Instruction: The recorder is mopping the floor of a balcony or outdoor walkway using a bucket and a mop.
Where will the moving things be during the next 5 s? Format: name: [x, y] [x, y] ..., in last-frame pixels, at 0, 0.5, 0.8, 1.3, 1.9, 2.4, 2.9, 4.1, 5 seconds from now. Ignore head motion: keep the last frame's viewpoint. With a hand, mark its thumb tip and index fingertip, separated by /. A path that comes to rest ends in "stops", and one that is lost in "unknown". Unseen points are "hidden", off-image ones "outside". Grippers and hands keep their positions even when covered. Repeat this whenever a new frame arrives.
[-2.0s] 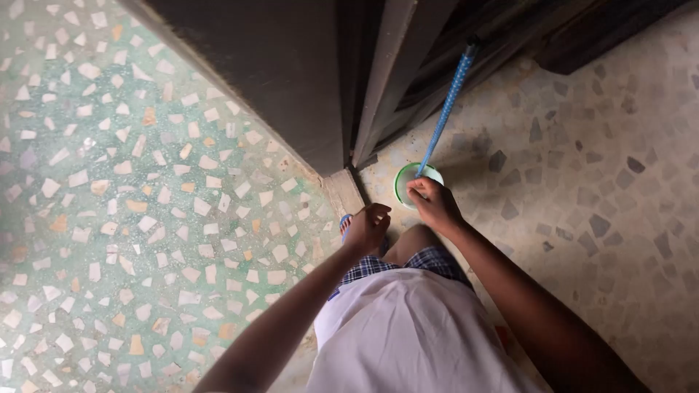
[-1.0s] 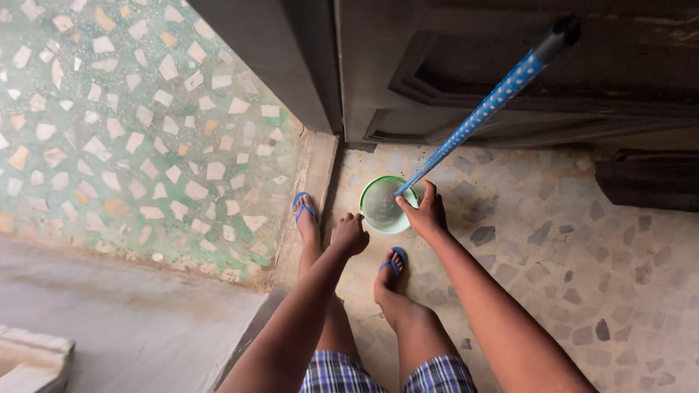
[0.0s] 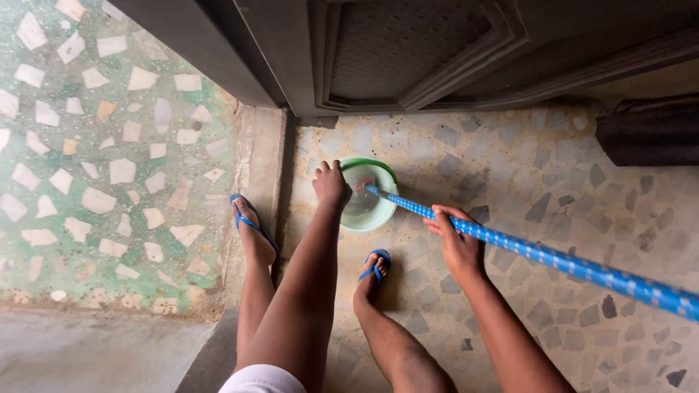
pale green plastic bucket: [366, 195] [346, 201] [295, 223] [83, 274] outside outside outside outside outside
string mop with blue polka-dot handle: [481, 233] [492, 304] outside hidden hidden hidden hidden hidden outside
left hand: [344, 186]/[338, 165] [361, 218]/[349, 215] [310, 228]/[296, 234] [72, 265]/[88, 258] outside outside outside outside outside
right hand: [440, 211]/[434, 208] [414, 253]/[410, 244] [320, 303]/[321, 291] outside unknown

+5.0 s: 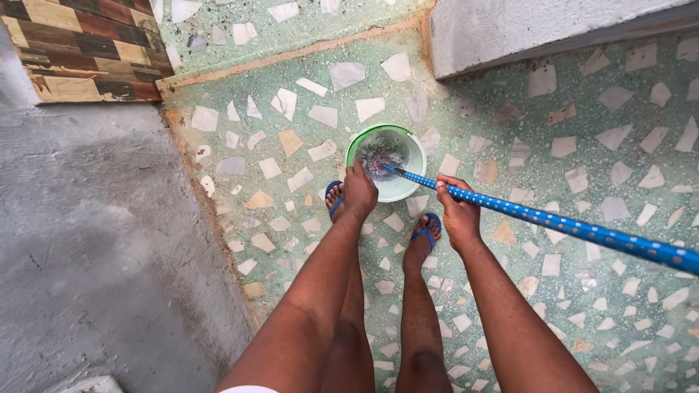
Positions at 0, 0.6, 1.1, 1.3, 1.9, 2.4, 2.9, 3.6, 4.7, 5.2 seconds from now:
string mop with blue polka-dot handle: [502, 206] [507, 215] [502, 212] [500, 216] [498, 224] [497, 220] [502, 222] [506, 214] [496, 209] [489, 208]
left hand: [363, 178]/[360, 160] [415, 193]/[419, 184] [375, 170]/[357, 171] [380, 168]/[383, 183] [385, 171]/[386, 174] [390, 170]/[384, 174] [383, 160]/[385, 160] [390, 168]/[358, 149] [378, 166]/[379, 165] [369, 160]/[374, 160]
right hand: [439, 185]/[439, 180] [525, 209]/[505, 207] [510, 190]/[473, 196] [529, 198]/[490, 204] [535, 204]/[493, 215] [516, 191]/[483, 207] [528, 193]/[499, 220] [534, 185]/[503, 216] [522, 178]/[491, 210] [511, 177]/[482, 209]

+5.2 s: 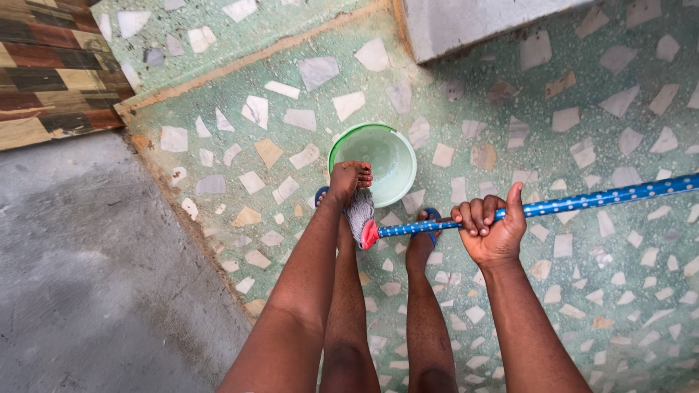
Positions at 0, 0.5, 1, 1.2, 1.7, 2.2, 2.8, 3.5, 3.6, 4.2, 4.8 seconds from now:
string mop with blue polka-dot handle: [502, 214] [505, 215] [506, 220] [506, 211] [473, 207] [499, 231] [508, 239] [520, 248] [520, 249] [529, 257] [532, 255]
left hand: [362, 168]/[368, 168] [372, 162]/[362, 167] outside outside outside [343, 176]/[340, 191] [378, 192]/[377, 196] [387, 184]/[379, 190] [387, 185]/[380, 191] [380, 174]/[379, 178] [384, 181]/[379, 181]
right hand: [527, 184]/[496, 224] [499, 186]/[472, 218] [483, 191]/[464, 220] [482, 188]/[462, 209] [488, 184]/[465, 200] [488, 198]/[461, 216] [515, 212]/[494, 252] [534, 219]/[508, 258] [536, 220]/[510, 257] [555, 229]/[529, 265] [558, 226]/[532, 263]

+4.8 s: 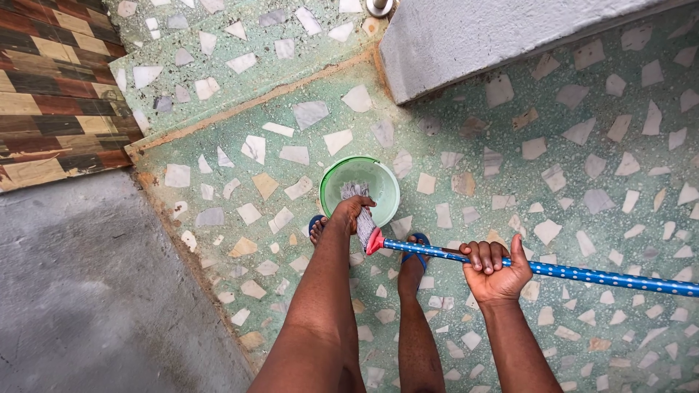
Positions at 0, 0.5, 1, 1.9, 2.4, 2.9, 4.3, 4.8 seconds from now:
string mop with blue polka-dot handle: [508, 263] [509, 270] [510, 269] [547, 289] [598, 326] [596, 372] hidden hidden
left hand: [373, 204]/[369, 204] [365, 196]/[363, 201] [358, 194]/[360, 206] [360, 207]/[356, 216] [359, 214]/[361, 223] [336, 324]/[340, 304] outside outside
right hand: [522, 233]/[504, 267] [535, 240]/[512, 275] [537, 240]/[512, 276] [591, 272]/[556, 321] [690, 376]/[602, 379] [485, 334]/[445, 313] unknown

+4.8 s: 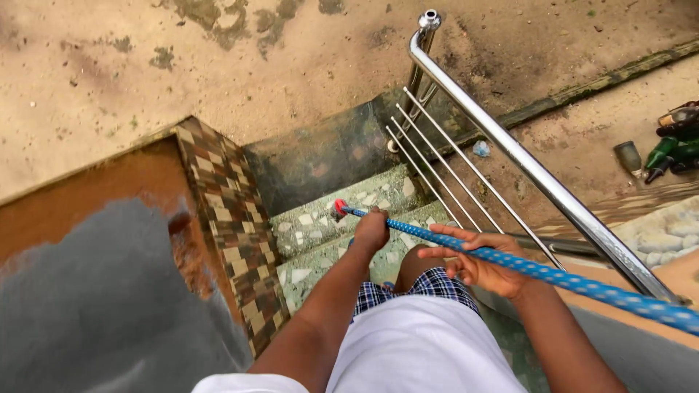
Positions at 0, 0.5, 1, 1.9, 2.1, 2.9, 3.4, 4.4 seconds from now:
string mop with blue polka-dot handle: [453, 242] [450, 216] [460, 191] [448, 178] [417, 191] [382, 219] [406, 205] [381, 198]
left hand: [380, 223]/[384, 218] [424, 209]/[423, 189] [480, 219]/[478, 212] [475, 213]/[478, 208] [441, 221]/[439, 216] [406, 244]/[405, 240] [435, 236]/[435, 228] [398, 230]/[399, 225]
right hand: [467, 244]/[430, 230] [433, 213]/[430, 211] [504, 219]/[503, 222] [495, 215]/[497, 216] [464, 219]/[465, 221] [424, 250]/[431, 255] [440, 235]/[446, 237] [404, 228]/[412, 233]

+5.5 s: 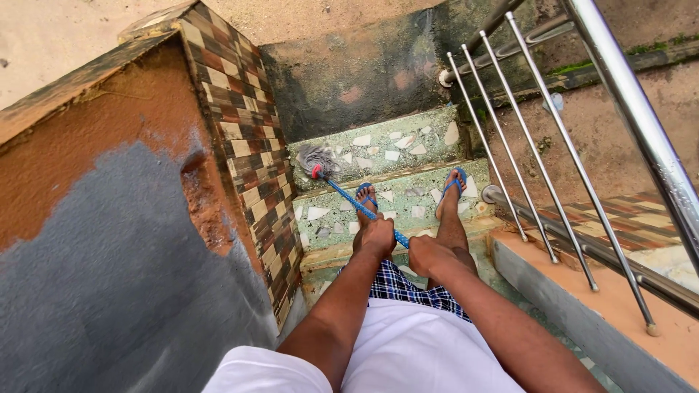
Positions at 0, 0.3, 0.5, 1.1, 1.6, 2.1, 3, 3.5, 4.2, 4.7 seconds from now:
string mop with blue polka-dot handle: [356, 204] [399, 196] [410, 201] [323, 206] [370, 192] [326, 190] [298, 210] [310, 188] [369, 188] [369, 192]
left hand: [390, 236]/[390, 229] [430, 239]/[428, 226] [430, 244]/[430, 238] [363, 229]/[355, 219] [402, 227]/[403, 216] [365, 218]/[359, 209] [337, 225]/[334, 224] [352, 210]/[350, 207] [393, 225]/[396, 218] [404, 225]/[402, 214]
right hand: [417, 254]/[419, 252] [447, 262]/[450, 260] [444, 267]/[450, 262] [378, 242]/[381, 238] [404, 252]/[413, 255] [385, 236]/[385, 233] [340, 245]/[349, 248] [359, 236]/[363, 234] [401, 250]/[408, 253] [422, 244]/[426, 245]

